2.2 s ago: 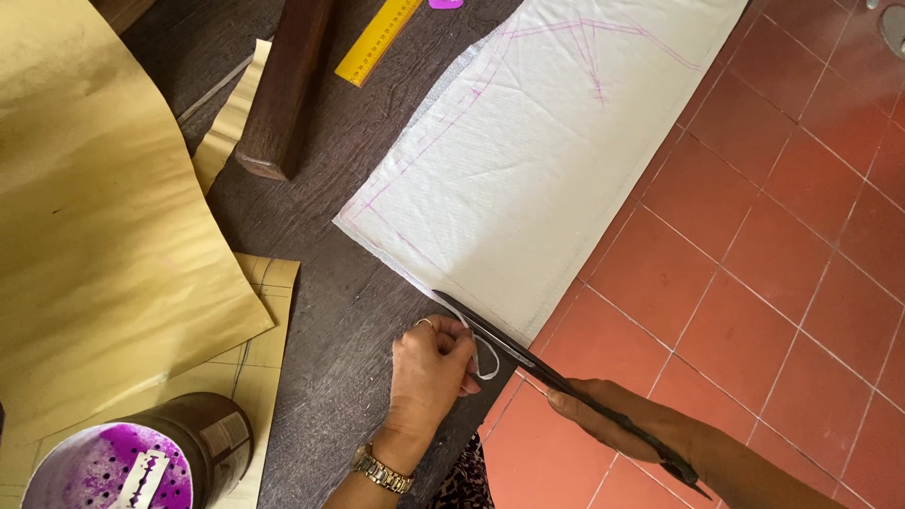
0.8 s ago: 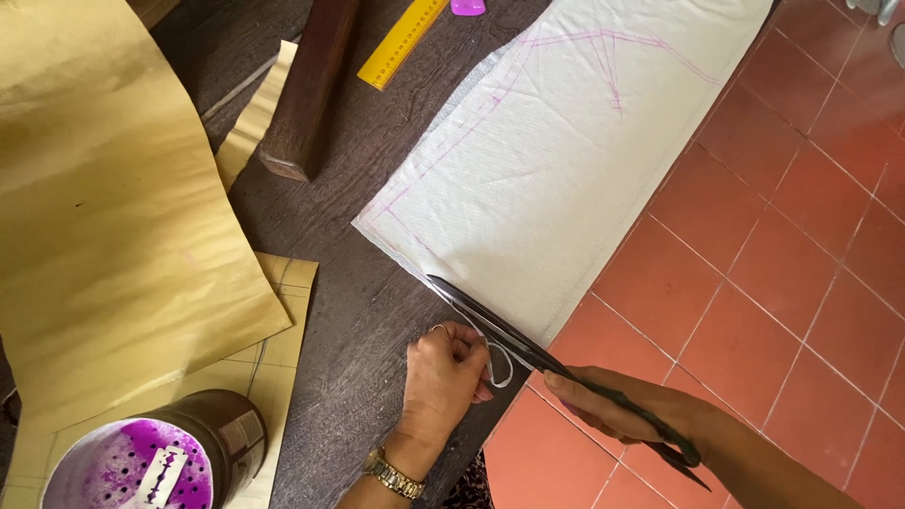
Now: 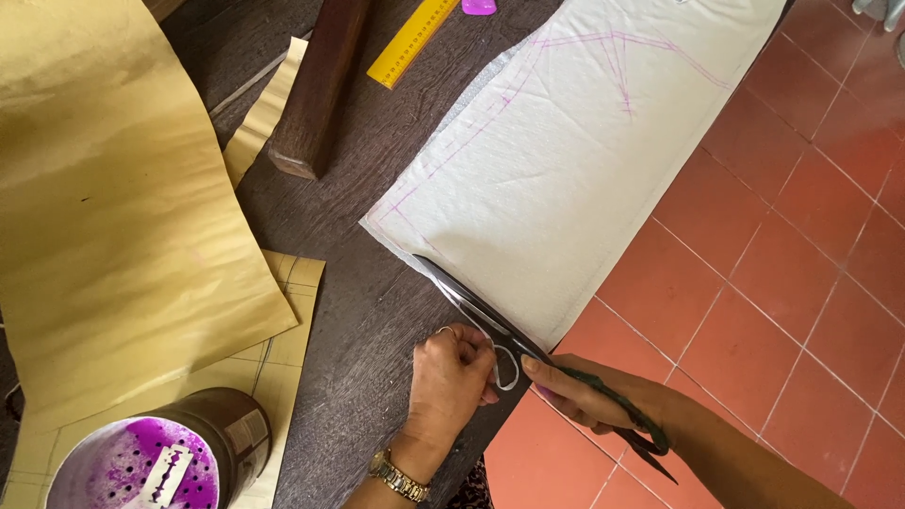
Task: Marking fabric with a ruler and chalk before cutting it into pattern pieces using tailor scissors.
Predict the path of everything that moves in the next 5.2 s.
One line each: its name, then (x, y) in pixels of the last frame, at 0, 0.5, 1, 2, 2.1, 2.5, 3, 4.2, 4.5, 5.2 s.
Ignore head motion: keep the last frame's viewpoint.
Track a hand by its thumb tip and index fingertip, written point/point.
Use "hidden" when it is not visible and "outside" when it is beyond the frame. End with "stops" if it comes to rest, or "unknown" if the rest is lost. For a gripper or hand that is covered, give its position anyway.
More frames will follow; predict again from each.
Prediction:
large black tailor scissors: (529, 351) (531, 349) (509, 338) (498, 329) (496, 327) (500, 330) (488, 322) (470, 315) (471, 317) (596, 363)
thin white fabric strip: (503, 365) (489, 350) (489, 350) (470, 331) (469, 330) (469, 331) (465, 332) (446, 313) (425, 291) (448, 311)
left hand: (481, 350)/(489, 360) (426, 308)/(428, 297) (377, 237)/(375, 232) (377, 238)/(375, 234) (376, 238)/(375, 235) (374, 237)/(373, 233) (370, 240)/(367, 228) (367, 241)/(365, 231) (362, 242)/(363, 233) (500, 378)/(475, 344)
right hand: (525, 354)/(569, 395) (527, 352)/(574, 397) (505, 342)/(540, 383) (490, 334)/(535, 369) (488, 335)/(534, 366) (488, 336)/(525, 363) (474, 328)/(521, 363) (450, 314)/(505, 356) (444, 314)/(500, 355) (574, 371)/(631, 411)

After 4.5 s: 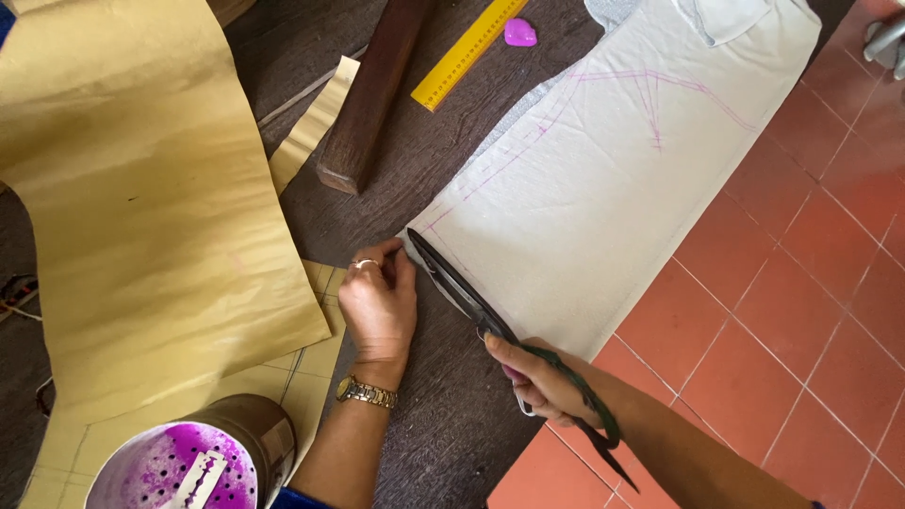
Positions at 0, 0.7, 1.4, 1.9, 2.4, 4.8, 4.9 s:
large black tailor scissors: (506, 336) (633, 391) (669, 406) (750, 324) (852, 216) (872, 161) (875, 161)
thin white fabric strip: (460, 307) (477, 329) (412, 272) (413, 240) (530, 98) (499, 73) (501, 32)
left hand: (398, 254)/(400, 245) (526, 398)/(502, 362) (427, 274)/(403, 251) (398, 254)/(397, 250) (501, 36)/(493, 37) (478, 48)/(478, 40) (485, 22)/outside
right hand: (481, 331)/(533, 376) (612, 397)/(665, 441) (653, 414)/(711, 467) (738, 331)/(792, 372) (846, 227)/(893, 257) outside/(879, 190) outside/(887, 188)

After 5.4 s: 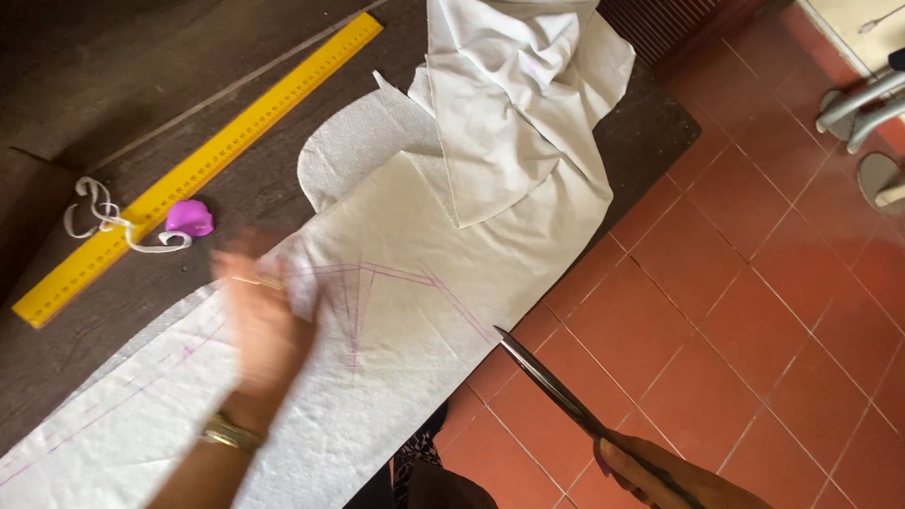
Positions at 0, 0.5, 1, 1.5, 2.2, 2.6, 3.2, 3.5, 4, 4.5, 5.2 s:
large black tailor scissors: (591, 426) (570, 414) (563, 408) (561, 404) (562, 411) (563, 411) (566, 409) (551, 398) (544, 391) (541, 389) (535, 384)
left hand: (321, 279)/(300, 239) (473, 363)/(436, 288) (476, 364)/(437, 288) (476, 363)/(437, 286) (474, 366)/(435, 289) (473, 366)/(435, 289) (474, 363)/(434, 287) (474, 366)/(432, 289) (472, 367)/(424, 289) stops
right hand: (619, 465)/(602, 437) (605, 508)/(581, 422) (566, 425)/(585, 456) (589, 499)/(564, 419) (563, 429)/(582, 465) (562, 428)/(584, 464) (567, 426)/(594, 458) (558, 439)/(566, 433) (538, 404)/(557, 432) (535, 402)/(557, 431) (526, 394)/(556, 423)

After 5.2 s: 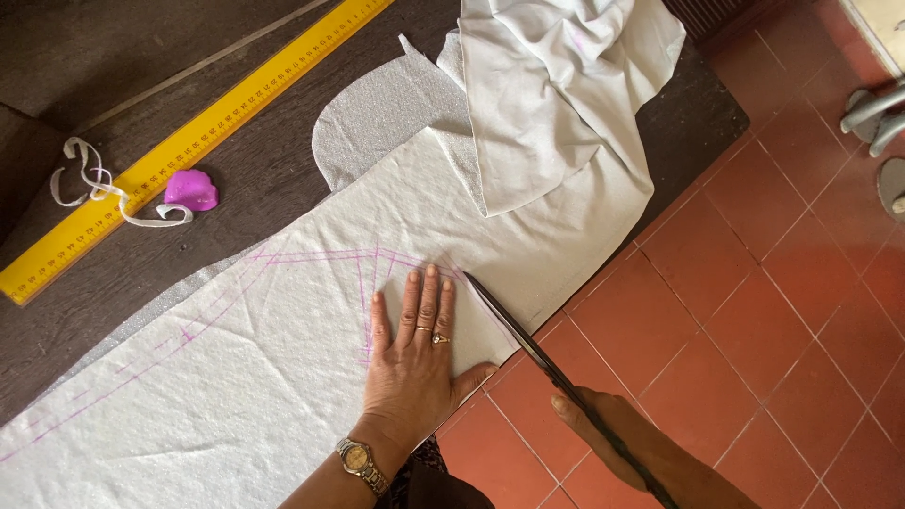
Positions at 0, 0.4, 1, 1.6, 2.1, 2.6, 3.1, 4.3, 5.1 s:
large black tailor scissors: (563, 385) (586, 352) (570, 301) (570, 303) (561, 302) (545, 297) (534, 291) (511, 245) (492, 226)
left hand: (497, 364)/(449, 277) (496, 373)/(449, 282) (456, 353)/(441, 312) (457, 353)/(440, 313) (456, 355)/(438, 313) (454, 354)/(437, 313) (454, 354)/(434, 314) (366, 308)/(269, 265) (351, 289)/(237, 263)
right hand: (554, 396)/(584, 428) (593, 362)/(617, 400) (573, 318)/(578, 329) (571, 320)/(607, 331) (560, 318)/(575, 322) (543, 316)/(578, 325) (534, 309)/(568, 316) (521, 267)/(544, 271) (535, 233)/(502, 237)

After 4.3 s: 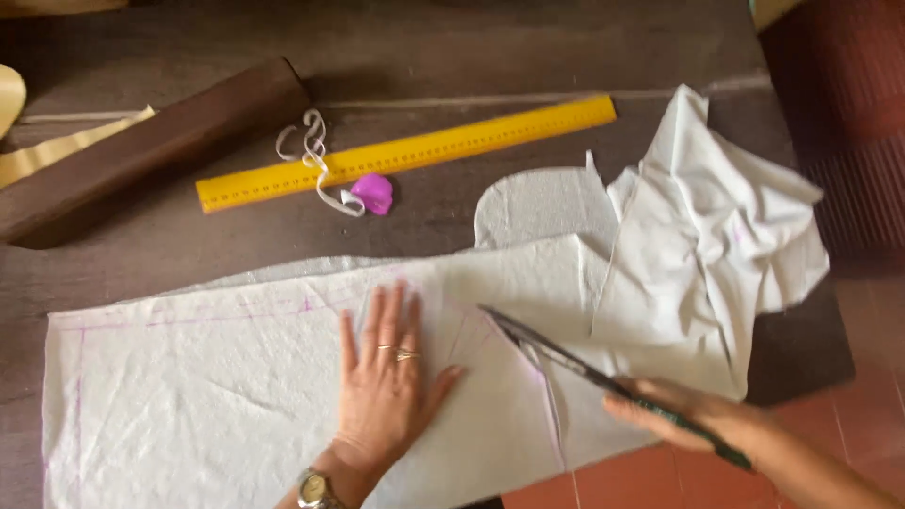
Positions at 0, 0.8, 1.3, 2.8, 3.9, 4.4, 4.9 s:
large black tailor scissors: (602, 380) (597, 356) (596, 356) (549, 336) (511, 326) (522, 308) (540, 294)
left hand: (467, 372)/(418, 298) (463, 349)/(390, 280) (461, 347)/(388, 279) (457, 344)/(384, 276) (456, 343)/(376, 276) (451, 346)/(373, 278) (410, 337)/(344, 288)
right hand: (604, 407)/(622, 420) (634, 385)/(603, 371) (601, 379)/(623, 386) (542, 355)/(578, 365) (503, 346)/(535, 353) (514, 323)/(544, 343) (592, 338)/(563, 313)

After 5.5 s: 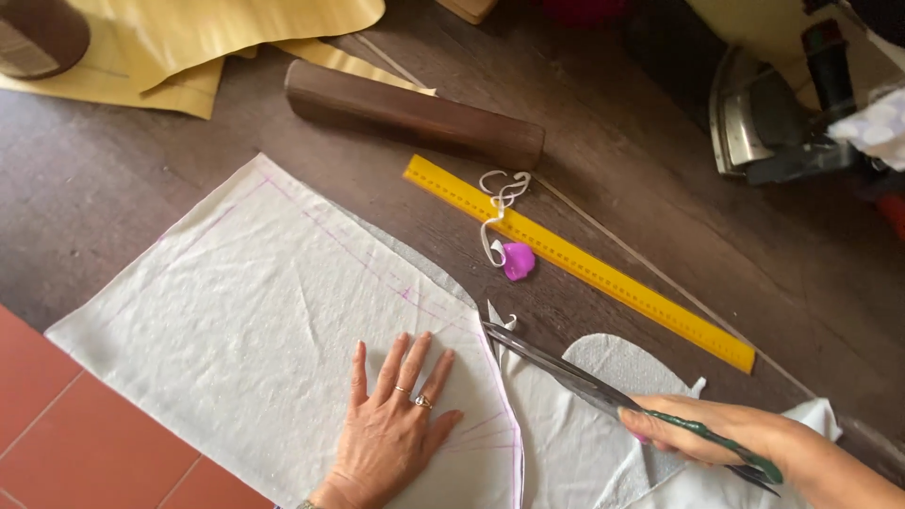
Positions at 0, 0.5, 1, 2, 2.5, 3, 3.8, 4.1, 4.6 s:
large black tailor scissors: (617, 399) (587, 383) (588, 381) (564, 377) (569, 375) (534, 367) (505, 357) (504, 360) (477, 339)
left hand: (460, 413)/(451, 355) (461, 415)/(447, 355) (460, 418)/(445, 357) (460, 417)/(437, 351) (457, 417)/(435, 352) (455, 418)/(427, 352) (300, 256)/(272, 189) (299, 255)/(275, 187) (298, 250)/(269, 181)
right hand: (623, 415)/(638, 444) (586, 409)/(624, 413) (588, 405)/(622, 412) (561, 398)/(597, 402) (564, 399)/(604, 401) (524, 386)/(559, 398) (495, 379)/(531, 391) (490, 377)/(519, 396) (466, 360)/(504, 376)

